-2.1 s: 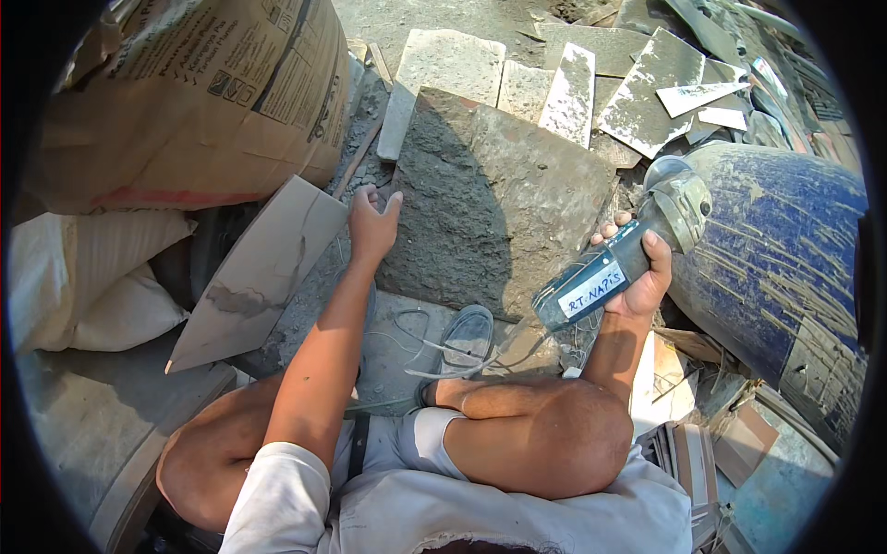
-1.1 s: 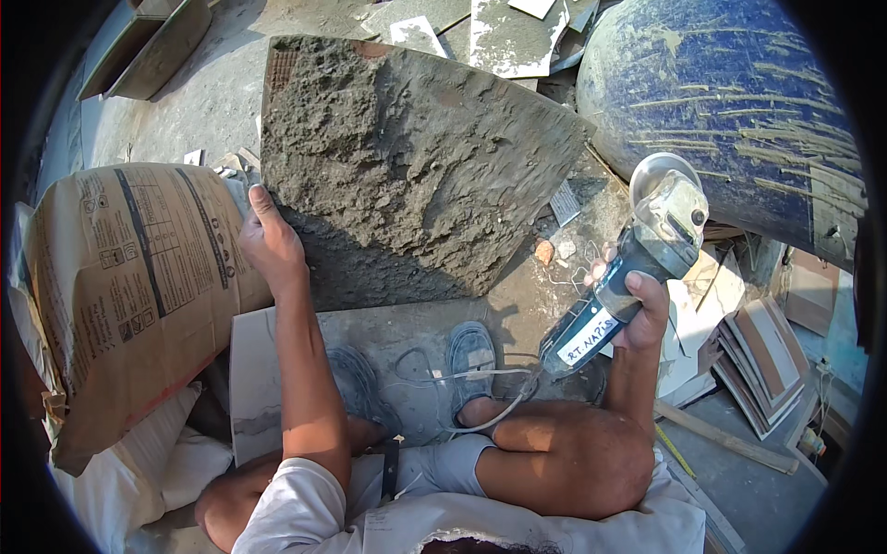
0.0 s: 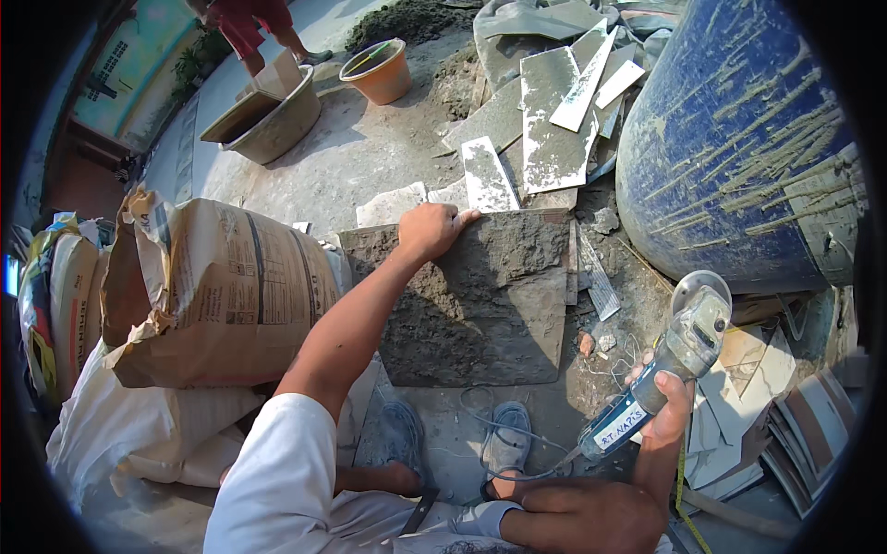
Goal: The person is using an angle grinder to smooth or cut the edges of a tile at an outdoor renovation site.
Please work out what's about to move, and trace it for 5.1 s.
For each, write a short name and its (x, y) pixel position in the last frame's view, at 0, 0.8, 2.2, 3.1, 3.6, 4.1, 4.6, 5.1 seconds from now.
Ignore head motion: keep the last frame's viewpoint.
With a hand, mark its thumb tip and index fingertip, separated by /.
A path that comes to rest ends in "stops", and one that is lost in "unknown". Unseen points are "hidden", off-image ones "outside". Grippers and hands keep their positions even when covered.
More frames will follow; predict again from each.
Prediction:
large mortar-coated tile: (468, 296) (472, 314) stops
angle grinder: (663, 374) (620, 355) (595, 341) (573, 328) (580, 333) (602, 349) (587, 339) (567, 315)
left hand: (479, 214)/(449, 228) (486, 254)/(467, 238) (584, 406)/(554, 367) (575, 403)/(579, 364) (578, 396)/(557, 364) (586, 406)/(568, 379) (587, 398)/(564, 377) (589, 373)/(573, 353)
right hand: (663, 374)/(660, 345) (608, 363)/(606, 339) (632, 303)/(600, 313) (554, 333)/(555, 321) (559, 357)/(562, 330) (604, 370)/(592, 325) (567, 358)/(570, 327) (542, 332)/(551, 321)

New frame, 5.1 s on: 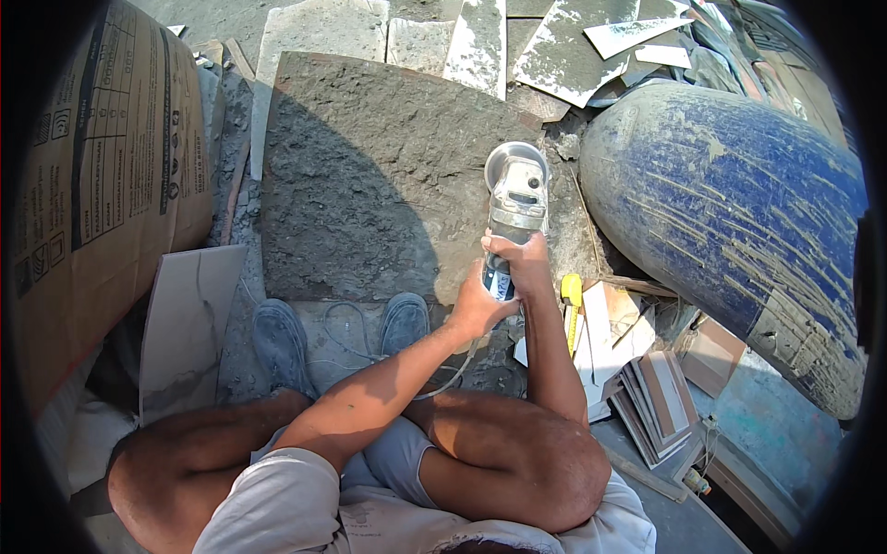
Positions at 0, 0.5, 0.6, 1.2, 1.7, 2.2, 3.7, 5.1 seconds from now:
angle grinder: (511, 229) (505, 228) (507, 228) (520, 230) (525, 231) (537, 230) (541, 219) (551, 256)
left hand: (517, 299)/(497, 267) (520, 305)/(506, 266) (524, 305)/(510, 263) (529, 304)/(519, 263) (531, 305)/(523, 262) (538, 302)/(529, 272) (550, 285)/(533, 261) (542, 332)/(531, 288)
right hand: (486, 244)/(492, 229) (482, 242)/(494, 226) (482, 238)/(495, 222) (496, 243)/(511, 222) (495, 239)/(511, 219) (512, 236)/(521, 224) (521, 218)/(525, 209) (535, 257)/(544, 246)

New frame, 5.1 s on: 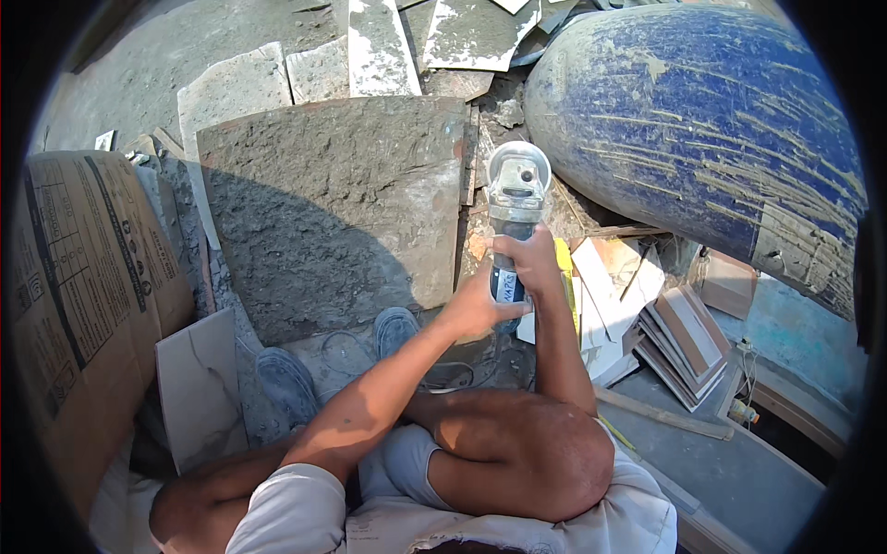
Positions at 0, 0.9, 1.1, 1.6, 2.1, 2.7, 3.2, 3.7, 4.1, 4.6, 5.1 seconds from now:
large mortar-coated tile: (341, 215) (306, 266) (295, 282) (307, 215) (330, 211) stops
angle grinder: (513, 231) (552, 295) (549, 291) (545, 287) (543, 280) (478, 227) (455, 228) (451, 222) (462, 236) (469, 221) (467, 212)
left hand: (524, 312)/(504, 269) (409, 200)/(353, 180) (391, 239)/(327, 209) (405, 99)/(343, 92) (422, 94)/(398, 94) (494, 305)/(467, 280) (501, 297)/(478, 267) (501, 289)/(483, 259) (504, 299)/(488, 272) (512, 290)/(495, 262) (516, 281)/(507, 261)
right hand: (495, 238)/(503, 223) (541, 297)/(546, 279) (537, 290)/(542, 273) (529, 291)/(539, 272) (524, 288)/(533, 264) (457, 252)/(465, 220) (434, 255)/(444, 226) (429, 244)/(439, 219) (438, 255)/(444, 232) (445, 241)/(451, 219) (453, 229)/(455, 212)

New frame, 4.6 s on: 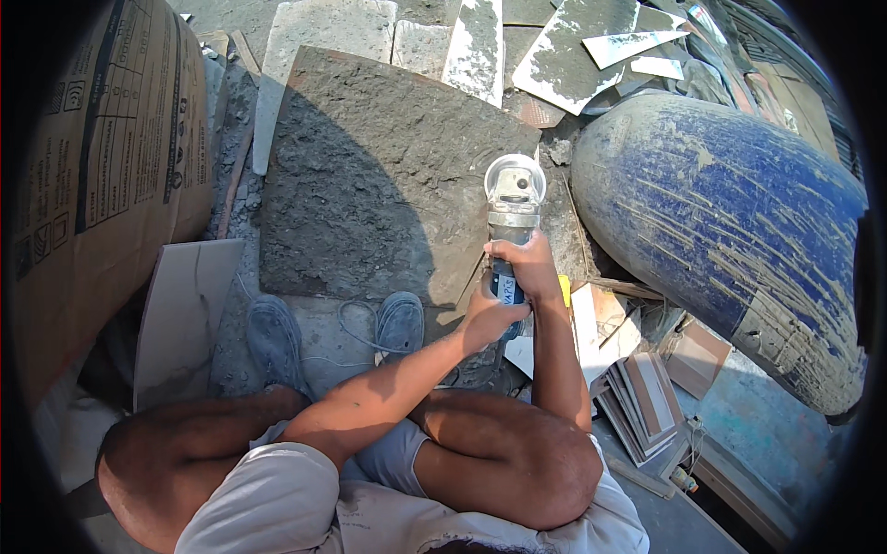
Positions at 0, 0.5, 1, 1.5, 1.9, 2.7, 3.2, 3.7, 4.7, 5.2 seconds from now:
angle grinder: (511, 235) (512, 227) (511, 240) (526, 247) (524, 245) (533, 233) (529, 217) (515, 207) (514, 210) (520, 215)
left hand: (528, 309)/(518, 280) (534, 301)/(530, 281) (530, 309)/(529, 299) (537, 313)/(523, 290) (532, 316)/(525, 298) (543, 301)/(532, 276) (545, 295)/(530, 269) (526, 287)/(511, 265) (536, 285)/(521, 263) (540, 286)/(531, 269)
right hand: (489, 245)/(497, 228) (497, 237)/(502, 223) (491, 248)/(499, 231) (510, 253)/(512, 238) (504, 252)/(508, 238) (515, 237)/(516, 223) (509, 231)/(515, 213) (501, 220)/(494, 211) (499, 226)/(499, 208) (506, 230)/(504, 217)

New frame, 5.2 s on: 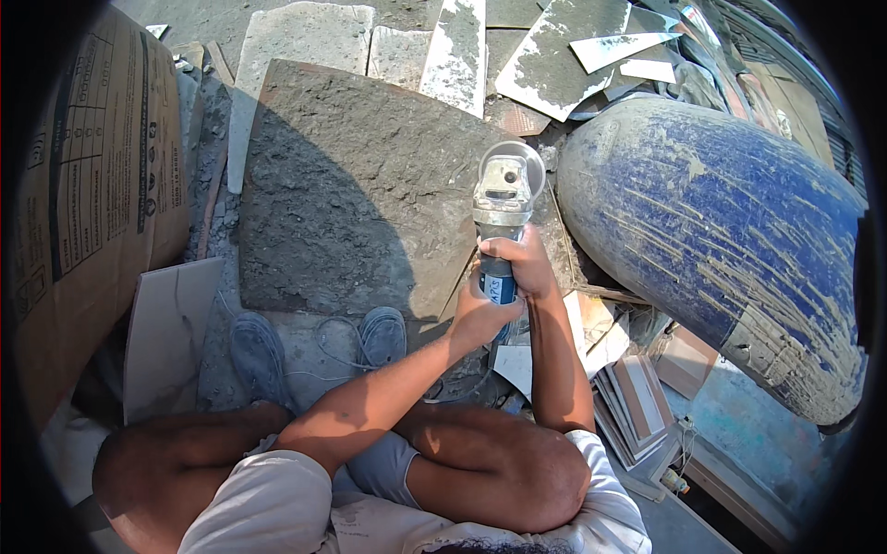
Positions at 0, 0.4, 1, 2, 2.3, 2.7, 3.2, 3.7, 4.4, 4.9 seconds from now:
angle grinder: (500, 229) (496, 239) (516, 225) (529, 239) (511, 235) (520, 238) (523, 243) (503, 250) stops
left hand: (520, 300)/(512, 283) (517, 307)/(508, 291) (526, 292)/(511, 276) (533, 310)/(508, 277) (513, 307)/(478, 275) (514, 314)/(485, 276) (528, 311)/(502, 276) (526, 319)/(502, 276) (535, 318)/(511, 282) (538, 314)/(516, 282)
right hand: (485, 246)/(483, 231) (480, 253)/(482, 235) (500, 234)/(498, 223) (508, 255)/(511, 236) (487, 254)/(492, 232) (496, 261)/(499, 249) (503, 259)/(507, 240) (482, 261)/(493, 238) stops

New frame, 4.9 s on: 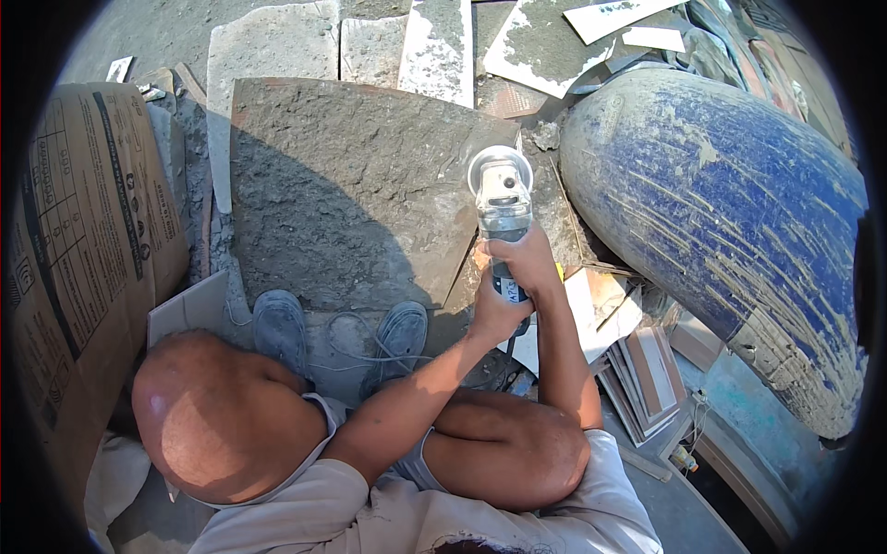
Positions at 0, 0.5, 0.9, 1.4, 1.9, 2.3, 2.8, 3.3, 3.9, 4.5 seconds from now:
angle grinder: (504, 231) (516, 221) (523, 235) (526, 234) (526, 230) (527, 232) (524, 227) (509, 223) (509, 221) (516, 215)
right hand: (487, 247)/(495, 226) (498, 236)/(502, 220) (503, 251)/(510, 228) (504, 245)/(507, 229) (507, 244)/(511, 226) (507, 244)/(512, 229) (506, 241)/(510, 225) (490, 242)/(499, 217) (488, 236)/(492, 217) (494, 233)/(499, 212)

